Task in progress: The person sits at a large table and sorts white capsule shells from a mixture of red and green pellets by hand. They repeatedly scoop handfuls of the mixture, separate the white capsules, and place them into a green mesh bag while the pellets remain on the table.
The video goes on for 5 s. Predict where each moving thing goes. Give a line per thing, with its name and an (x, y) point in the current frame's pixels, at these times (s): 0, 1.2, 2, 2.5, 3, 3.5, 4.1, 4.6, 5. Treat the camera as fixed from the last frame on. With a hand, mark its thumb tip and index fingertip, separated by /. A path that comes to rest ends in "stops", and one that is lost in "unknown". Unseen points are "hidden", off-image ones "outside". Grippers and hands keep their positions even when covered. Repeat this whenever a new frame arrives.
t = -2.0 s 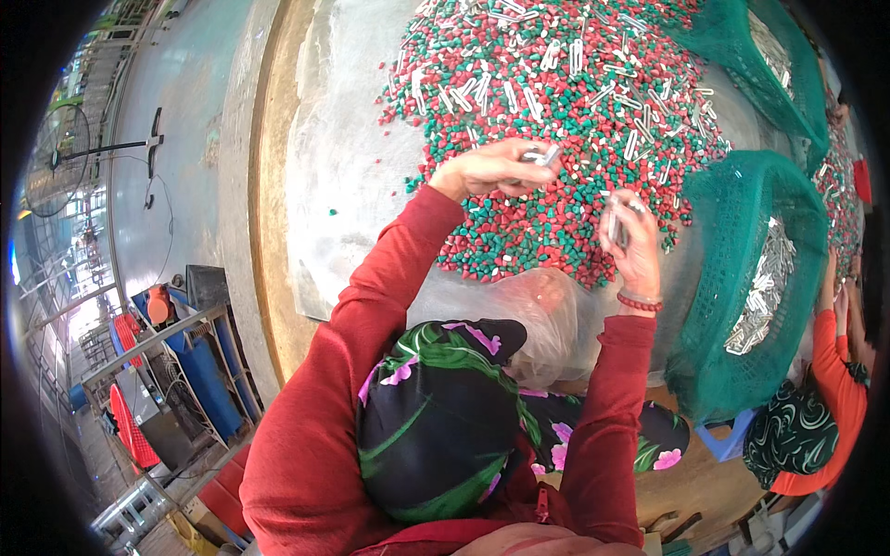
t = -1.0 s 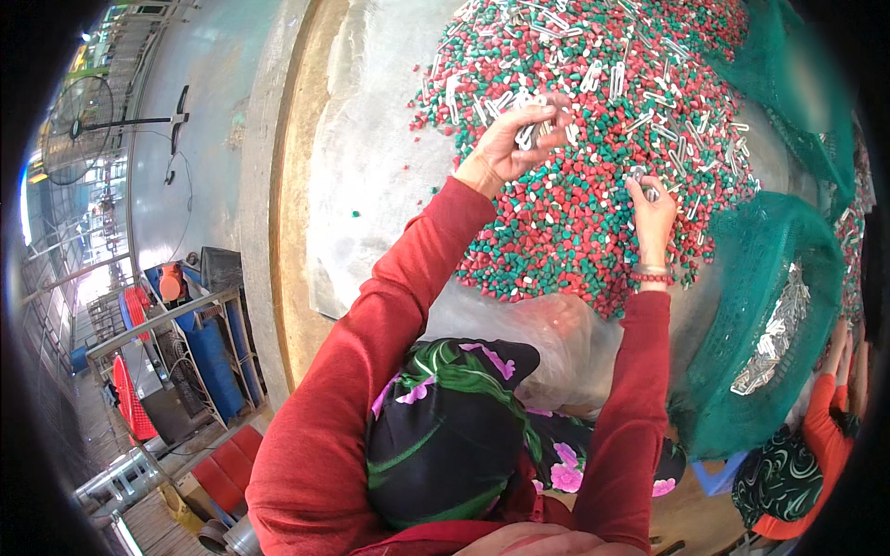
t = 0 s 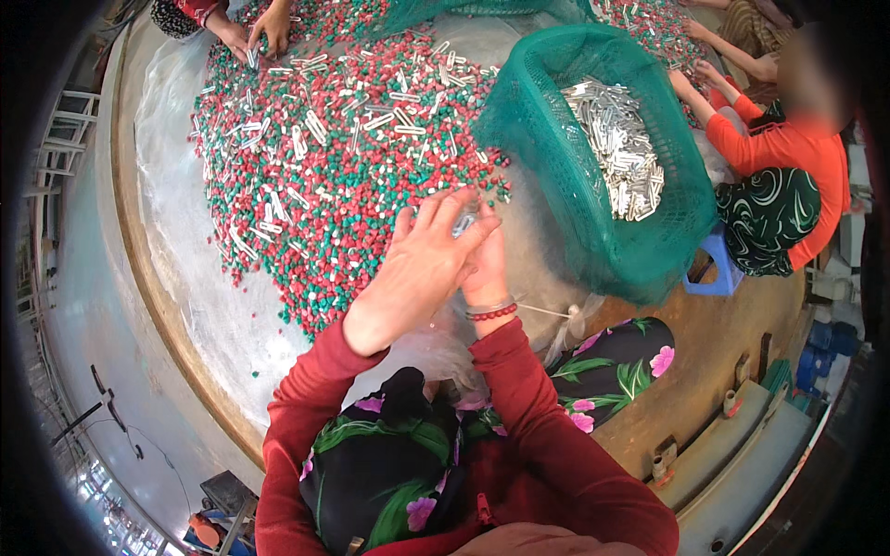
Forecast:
bunch of silver metal clips: hidden hidden (277, 205) (332, 204) (220, 232) (228, 246) (330, 209) (364, 238) (346, 245)
bunch of silver metal clips: hidden hidden hidden (371, 221) (420, 158) (391, 179) (450, 259) (426, 244) (396, 248)
left hand: (459, 258)/(488, 215) (330, 238)/(325, 225) (286, 210)/(279, 214) (339, 207)/(330, 214) (211, 220)/(222, 229) (237, 236)/(233, 252) (338, 218)/(334, 222) (367, 248)/(360, 247) (360, 254)/(350, 248)
right hand: (486, 202)/(459, 196) (426, 193)/(419, 160) (393, 195)/(383, 179) (375, 223)/(366, 215) (411, 137)/(409, 136) (392, 178)/(404, 171) (446, 228)/(446, 249) (409, 249)/(407, 242) (377, 260)/(375, 246)

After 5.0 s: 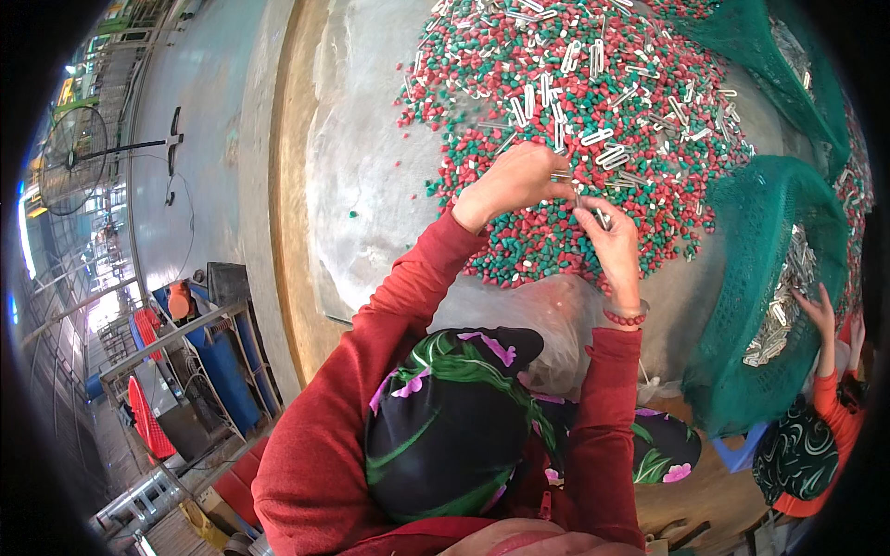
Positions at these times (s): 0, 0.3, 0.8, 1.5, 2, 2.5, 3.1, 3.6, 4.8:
bunch of silver metal clips: (562, 178) (576, 191) (580, 204) (590, 167) (584, 168) (520, 153) (537, 153) (557, 122) (457, 111)
bunch of silver metal clips: (599, 217) (602, 228) (611, 242) (616, 224) (647, 236) (629, 183) (673, 217) (646, 158) (624, 147)
left hand: (570, 197)/(562, 183) (580, 222)/(576, 204) (586, 239)/(573, 219) (611, 188)/(595, 183) (607, 162)/(590, 176) (533, 113)/(544, 132) (544, 136)/(548, 144) (567, 138)/(540, 131) (453, 100)/(463, 108)
right hand: (577, 213)/(581, 198) (576, 227)/(579, 225) (586, 241)/(594, 229) (627, 214)/(626, 191) (671, 209)/(664, 206) (629, 187)/(636, 173) (691, 208)/(670, 194) (620, 149)/(642, 169) (624, 149)/(627, 133)

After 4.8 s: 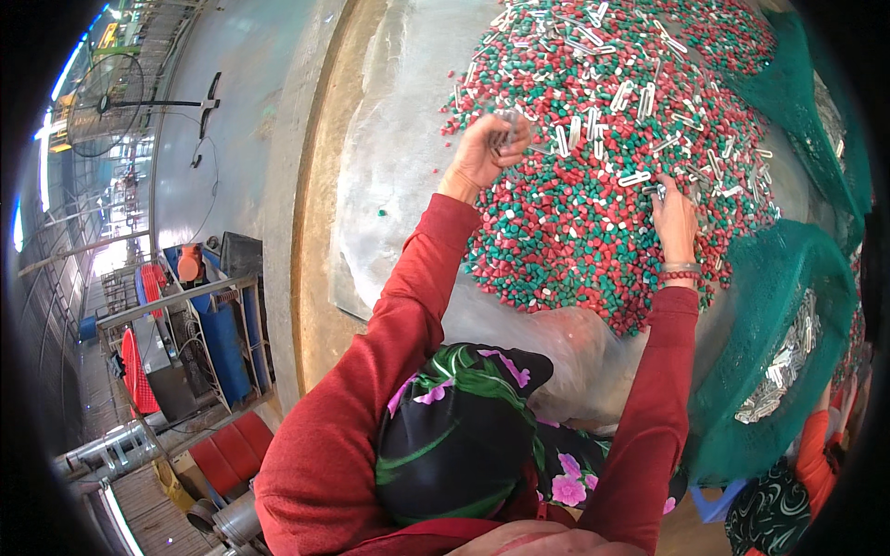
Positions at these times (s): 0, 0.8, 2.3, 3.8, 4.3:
bunch of silver metal clips: (506, 132) (525, 135) (673, 279) hidden hidden
bunch of silver metal clips: (658, 193) (665, 210) (653, 306) hidden hidden
left hand: (505, 121)/(513, 130) (546, 149)/(537, 146) (641, 311)/(666, 295) (558, 145)/(563, 118) (514, 95)/(518, 89)
right hand: (657, 195)/(663, 180) (645, 201)/(643, 193) (678, 290)/(671, 267) (711, 183)/(738, 162) (687, 177)/(719, 157)

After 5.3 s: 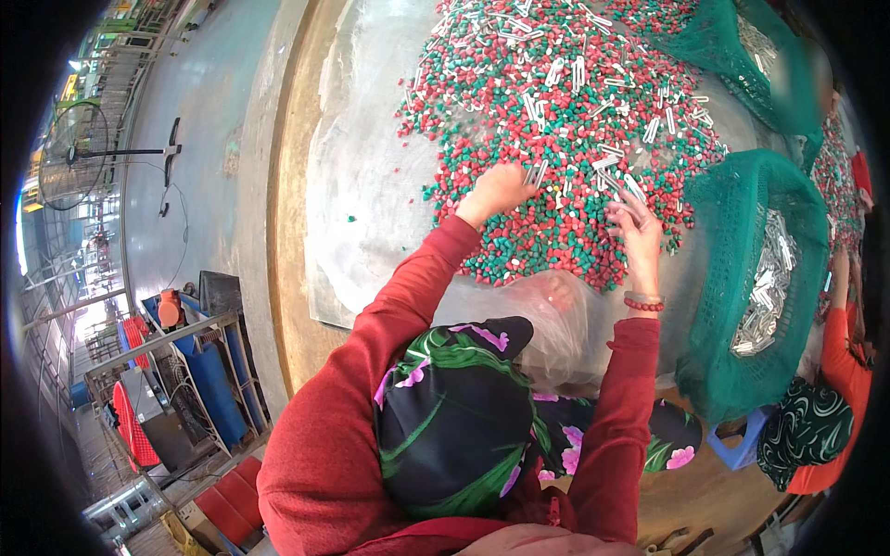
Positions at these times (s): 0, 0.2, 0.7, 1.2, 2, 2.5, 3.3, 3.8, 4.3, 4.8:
bunch of silver metal clips: (534, 175) (524, 147) (526, 163) (556, 191) (590, 216) (569, 160) (583, 169) (608, 197) (613, 234) (669, 235)
bunch of silver metal clips: (629, 203) (626, 182) (610, 193) (592, 206) (616, 225) (604, 260) (640, 164) (643, 201) (645, 268) (659, 234)
left hand: (535, 190)/(517, 187) (536, 149)/(543, 152) (538, 178)/(520, 167) (571, 181)/(575, 192) (595, 240)/(594, 231) (591, 138)/(594, 147) (603, 161)/(605, 163) (622, 218)/(605, 200) (602, 244)/(594, 238) (649, 231)/(685, 214)
right hand: (620, 209)/(620, 188) (629, 182)/(627, 160) (594, 179)/(598, 170) (590, 215)/(593, 208) (605, 228)/(610, 232) (616, 258)/(604, 247) (628, 184)/(636, 175) (628, 191)/(628, 194) (659, 246)/(644, 230) (685, 229)/(680, 210)

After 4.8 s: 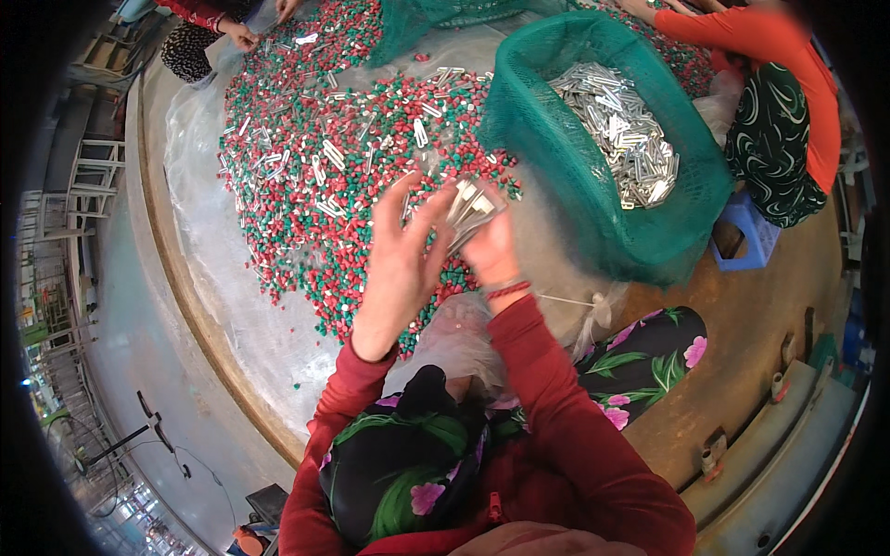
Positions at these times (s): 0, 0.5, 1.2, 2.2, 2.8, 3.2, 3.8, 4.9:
bunch of silver metal clips: (471, 210) (656, 151) hidden hidden hidden hidden hidden hidden
bunch of silver metal clips: hidden hidden hidden (396, 208) (408, 196) (384, 217) (430, 182) (458, 156)
bunch of silver metal clips: hidden hidden hidden hidden (442, 213) (535, 181) (474, 212) hidden
left hand: (435, 232)/(439, 192) (334, 213)/(329, 181) (329, 216)/(326, 186) (391, 236)/(382, 218) (414, 204)/(399, 202) (394, 221)/(381, 224) (438, 200)/(430, 203) (442, 151)/(440, 154)
right hand: (489, 181)/(466, 175) (657, 133)/(671, 121) (655, 119)/(655, 114) (419, 183)/(399, 160) (434, 219)/(433, 211) (522, 174)/(528, 174) (459, 214)/(470, 216) (465, 180)/(474, 160)

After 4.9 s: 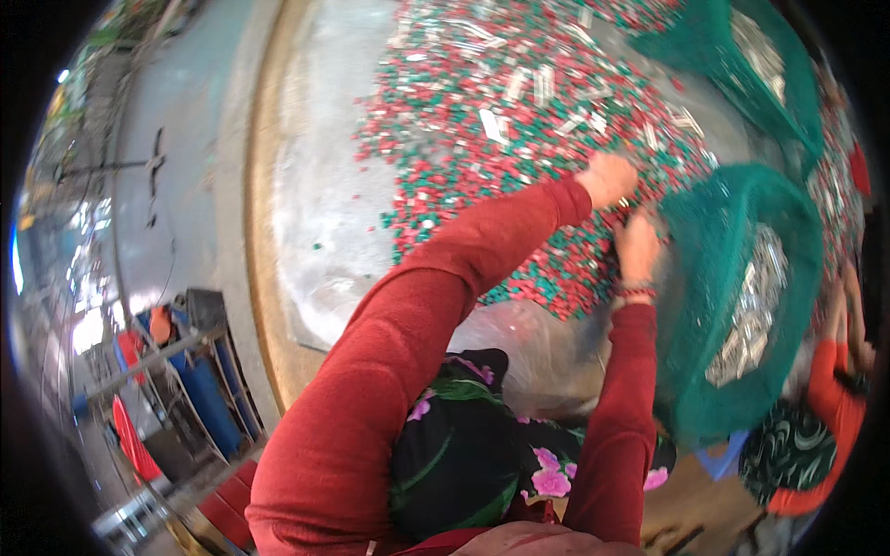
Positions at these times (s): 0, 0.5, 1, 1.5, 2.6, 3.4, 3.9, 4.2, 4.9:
bunch of silver metal clips: (626, 199) (496, 120) (514, 121) (513, 186) (560, 177) (504, 86) (529, 172) (558, 228) hidden
bunch of silver metal clips: hidden hidden hidden hidden (633, 307) (540, 208) (588, 243) (572, 242) (754, 381)
left hand: (619, 183)/(614, 181) (510, 118)/(514, 130) (519, 148)/(513, 143) (514, 201)/(509, 186) (535, 196)/(528, 191) (518, 95)/(501, 90) (533, 190)/(525, 193) (552, 243)/(557, 217) (544, 234)/(555, 221)
right hand: (613, 222)/(633, 214) (626, 217)/(644, 200) (616, 211)/(637, 196) (622, 202)/(637, 198) (633, 294)/(624, 272) (545, 204)/(552, 199) (603, 228)/(593, 218) (608, 234)/(580, 218) (776, 399)/(783, 363)

